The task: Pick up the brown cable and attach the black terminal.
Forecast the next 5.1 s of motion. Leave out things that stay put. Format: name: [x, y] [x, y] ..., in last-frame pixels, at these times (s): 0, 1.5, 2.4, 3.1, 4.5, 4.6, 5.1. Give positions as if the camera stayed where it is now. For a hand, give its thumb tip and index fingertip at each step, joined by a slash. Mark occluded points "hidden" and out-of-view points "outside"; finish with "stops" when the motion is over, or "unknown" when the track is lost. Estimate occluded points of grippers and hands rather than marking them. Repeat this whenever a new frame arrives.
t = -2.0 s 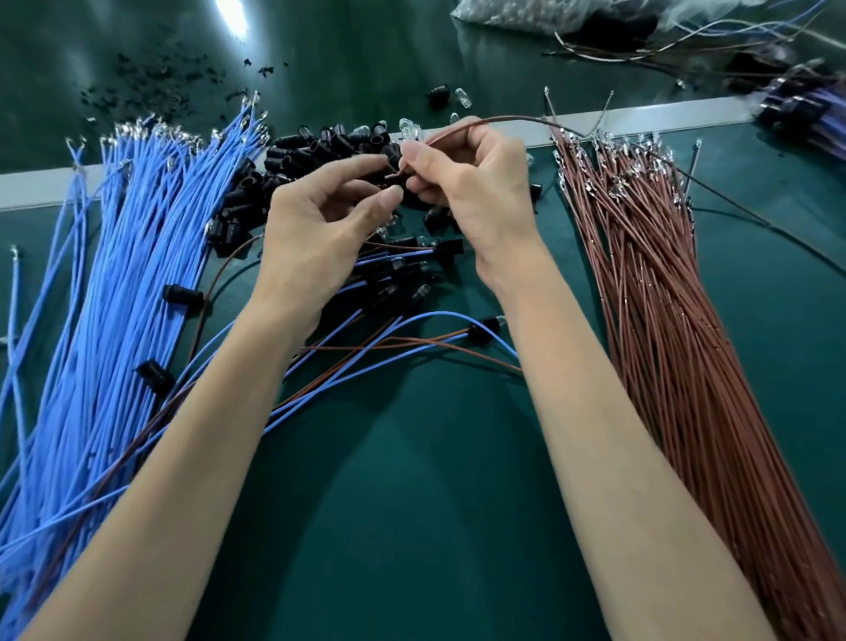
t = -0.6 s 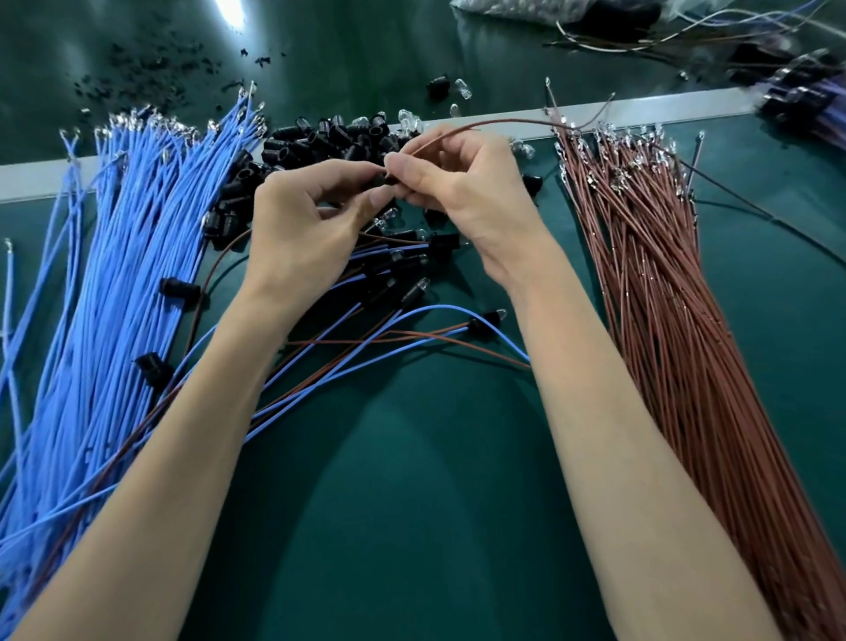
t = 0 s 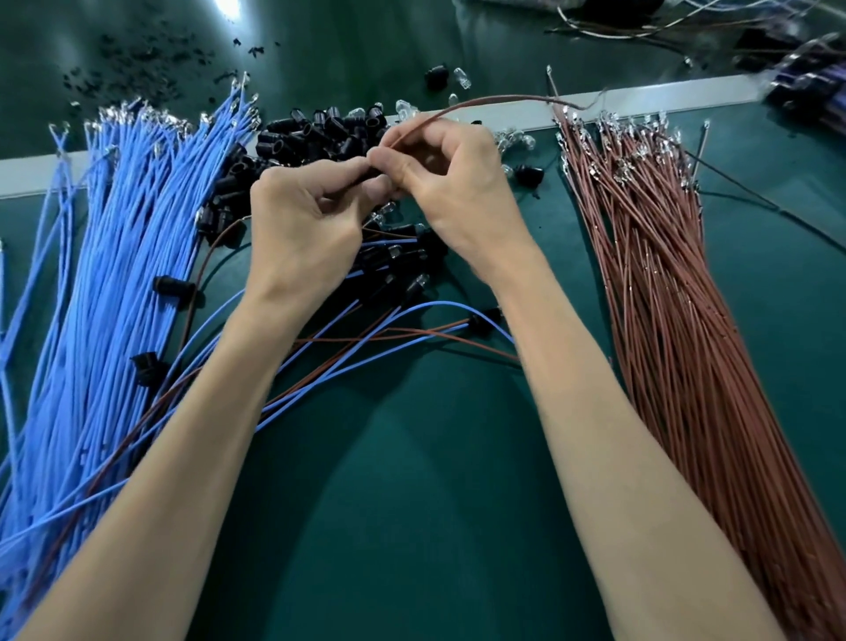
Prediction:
brown cable: [509, 98] [524, 130] hidden hidden hidden hidden hidden
brown cable: hidden hidden hidden [600, 294] [523, 117] [527, 127] [536, 107]
black terminal socket: [370, 173] [382, 150] hidden hidden [331, 137] [344, 147] [358, 153]
left hand: [388, 176]/[388, 153] [370, 151]/[350, 111] [374, 156]/[364, 158] [459, 204]/[452, 209] [314, 144]/[322, 124] [325, 151]/[329, 131] [343, 150]/[348, 139]
right hand: [377, 163]/[383, 162] [394, 159]/[396, 155] [668, 250]/[738, 218] [577, 244]/[596, 267] [378, 114]/[364, 115] [382, 120]/[374, 122] [393, 115]/[390, 125]

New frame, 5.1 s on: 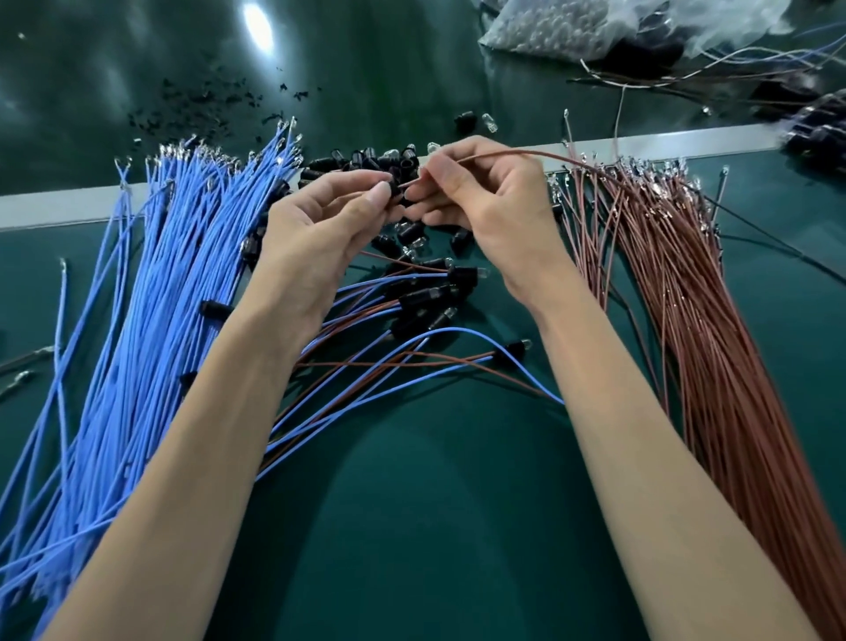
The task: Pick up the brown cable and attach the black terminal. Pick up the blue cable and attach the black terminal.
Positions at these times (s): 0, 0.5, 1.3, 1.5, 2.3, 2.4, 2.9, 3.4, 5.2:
brown cable: [562, 159] [566, 151] [557, 170] [556, 174] [554, 164] [557, 151] [539, 151] [520, 158] [394, 208]
left hand: [381, 191]/[386, 181] [392, 191]/[407, 199] [388, 186]/[400, 199] [389, 188]/[402, 199] [409, 211]/[403, 192] [399, 205]/[392, 186] [402, 204]/[396, 185] [397, 205]/[389, 192] [380, 218]/[380, 225]
right hand: [428, 161]/[426, 171] [429, 162]/[425, 174] [412, 179]/[418, 176] [411, 181]/[417, 178] [423, 160]/[430, 167] [461, 138]/[459, 153] [443, 154]/[446, 166] [467, 152]/[438, 171] [378, 178]/[376, 184]

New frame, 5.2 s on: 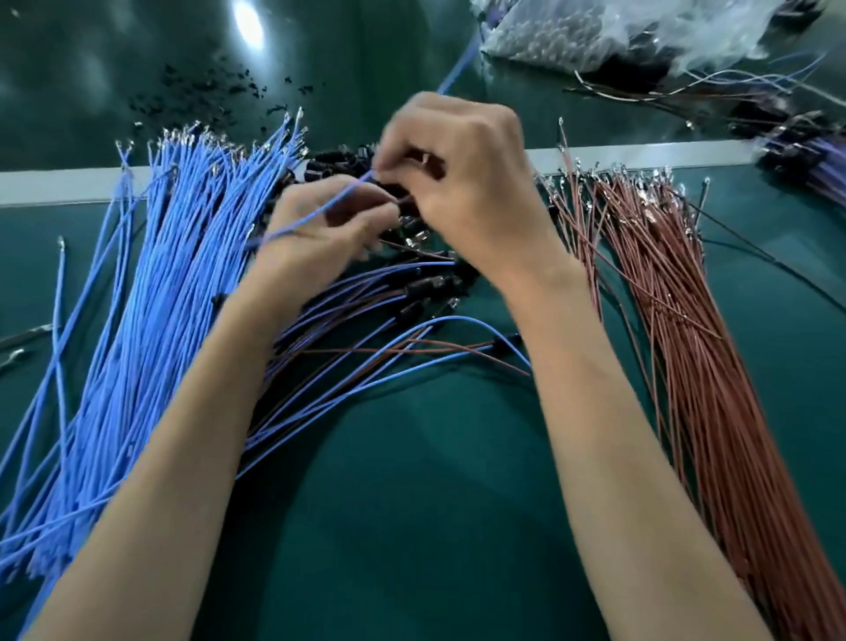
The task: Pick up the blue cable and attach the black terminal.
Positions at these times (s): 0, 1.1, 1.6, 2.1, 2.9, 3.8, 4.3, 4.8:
brown cable: [403, 200] [457, 228] [437, 175] [412, 172] [411, 187] [446, 170] [440, 169] [439, 167]
black terminal socket: hidden [429, 239] [417, 193] [392, 192] [406, 195] [406, 214] [407, 204] [413, 200]
blue cable: [377, 169] [477, 177] [485, 120] [503, 122] [575, 101] [558, 138] [558, 141] [564, 137]
left hand: [389, 209]/[390, 216] [420, 244]/[435, 238] [414, 198]/[418, 192] [406, 210]/[395, 188] [427, 200]/[418, 179] [424, 220]/[412, 208] [418, 214]/[412, 200] [413, 204]/[421, 198]
right hand: [393, 168]/[391, 174] [443, 206]/[442, 195] [442, 147]/[439, 177] [456, 149]/[475, 134] [453, 170]/[488, 135] [419, 194]/[428, 193] [425, 187]/[429, 192] [430, 177]/[432, 189]

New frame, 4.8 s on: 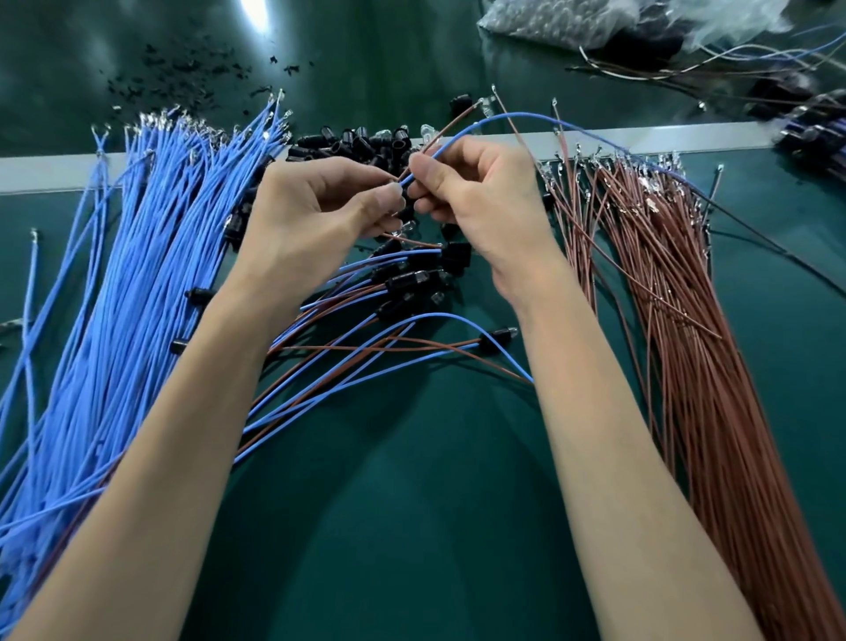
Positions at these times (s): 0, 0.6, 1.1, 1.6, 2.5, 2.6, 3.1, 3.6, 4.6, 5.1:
brown cable: [420, 153] [456, 167] [395, 188] hidden hidden hidden [408, 176] [413, 186] [422, 185] [426, 185]
blue cable: [555, 120] [557, 106] [562, 122] [557, 126] [555, 135] [555, 138] [563, 125] [553, 111] [436, 106] [421, 166]
left hand: [394, 193]/[402, 186] [381, 182]/[403, 191] [386, 179]/[398, 192] [391, 186]/[389, 187] [411, 194]/[405, 184] [407, 197]/[403, 187] [403, 194]/[397, 185] [406, 197]/[402, 202] [408, 192]/[403, 193] [415, 197]/[415, 199]
right hand: [412, 163]/[414, 177] [406, 162]/[412, 161] [404, 175]/[413, 176] [400, 178]/[407, 176] [391, 169]/[401, 182] [386, 167]/[395, 179] [454, 99]/[426, 140] [474, 105]/[413, 135] [400, 162]/[397, 158] [428, 140]/[426, 139]

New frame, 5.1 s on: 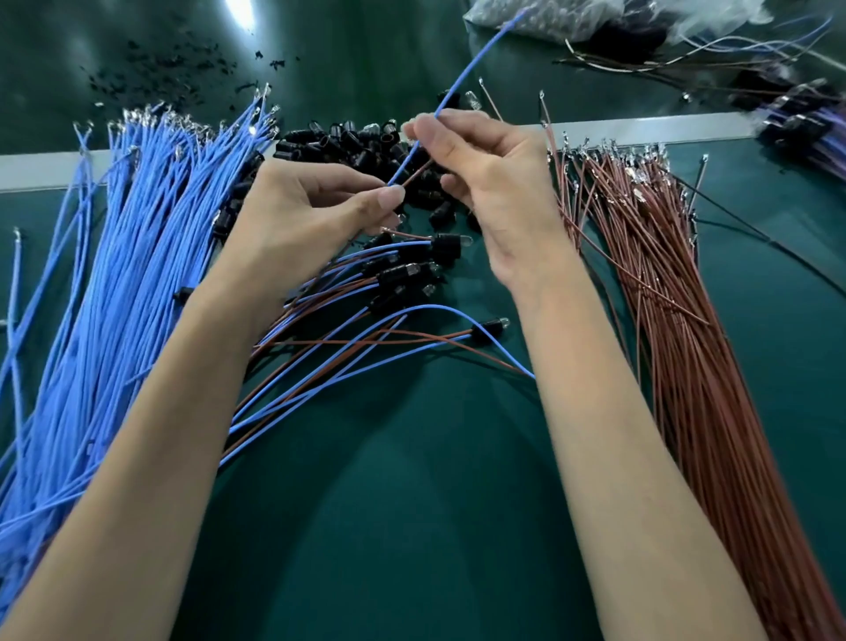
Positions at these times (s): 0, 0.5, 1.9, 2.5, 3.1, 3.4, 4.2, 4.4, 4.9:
brown cable: [412, 177] [325, 266] hidden hidden hidden hidden hidden hidden hidden
blue cable: [407, 159] [305, 286] [138, 354] [145, 352] [137, 369] [131, 365] [129, 371] [128, 372] [124, 381]
left hand: [401, 190]/[402, 192] [403, 181]/[405, 184] [359, 192]/[363, 204] [364, 195]/[365, 211] [373, 188]/[369, 201] [386, 183]/[378, 195] [377, 184]/[379, 199] [378, 185]/[384, 198] [375, 186]/[382, 207]
right hand: [413, 132]/[412, 131] [383, 170]/[386, 166] [409, 232]/[380, 213] [405, 220]/[401, 207] [401, 189]/[379, 175] [376, 190]/[379, 185] [386, 188]/[382, 159] [381, 196]/[376, 168] [382, 194]/[376, 158]

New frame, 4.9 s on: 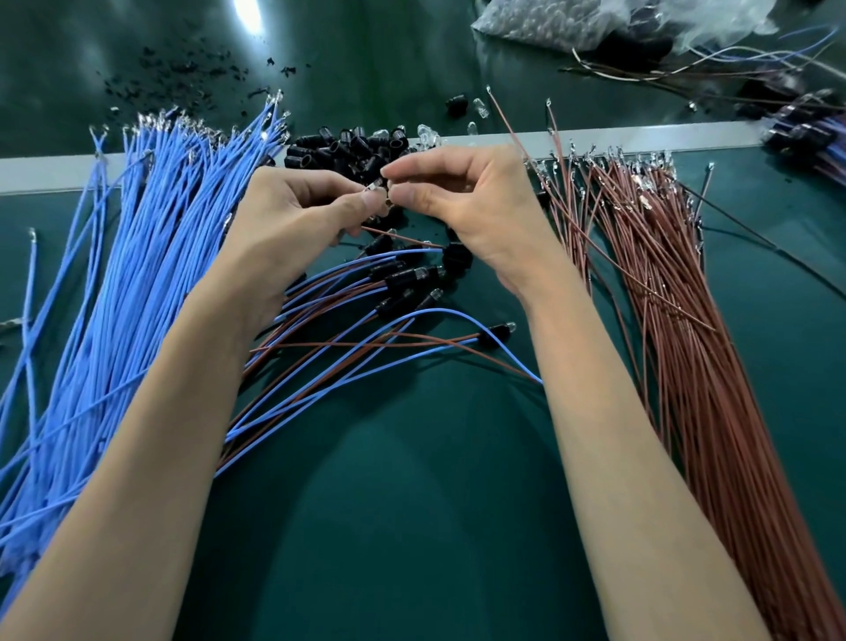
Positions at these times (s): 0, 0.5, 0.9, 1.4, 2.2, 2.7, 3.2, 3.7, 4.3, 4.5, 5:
black terminal socket: hidden hidden hidden hidden hidden hidden [330, 220] [312, 249] [335, 227] [346, 219] [369, 195]
blue cable: [139, 377] [142, 373] [165, 351] [164, 358] [158, 366] [158, 362] [134, 374] [253, 321] [252, 313] [264, 309] [256, 311]
small clear bulb: [387, 185] [385, 187] [389, 185] [377, 175] [385, 169] [377, 163] [383, 167] [368, 187] [393, 170] [408, 168] [397, 172]
left hand: [385, 189]/[392, 209] [385, 186]/[389, 207] [391, 187]/[386, 192] [381, 175]/[378, 187] [379, 170]/[381, 181] [357, 146]/[374, 165] [374, 169]/[380, 183] [356, 198]/[359, 210] [377, 191]/[381, 220] [370, 237]/[362, 259] [380, 212]/[371, 232]
right hand: [392, 197]/[386, 162] [395, 199]/[387, 164] [396, 200]/[390, 189] [395, 185]/[381, 171] [392, 184]/[389, 158] [387, 179]/[395, 149] [389, 182]/[389, 148] [368, 201]/[360, 163] [393, 183]/[384, 142] [407, 181]/[404, 139] [396, 187]/[394, 142]

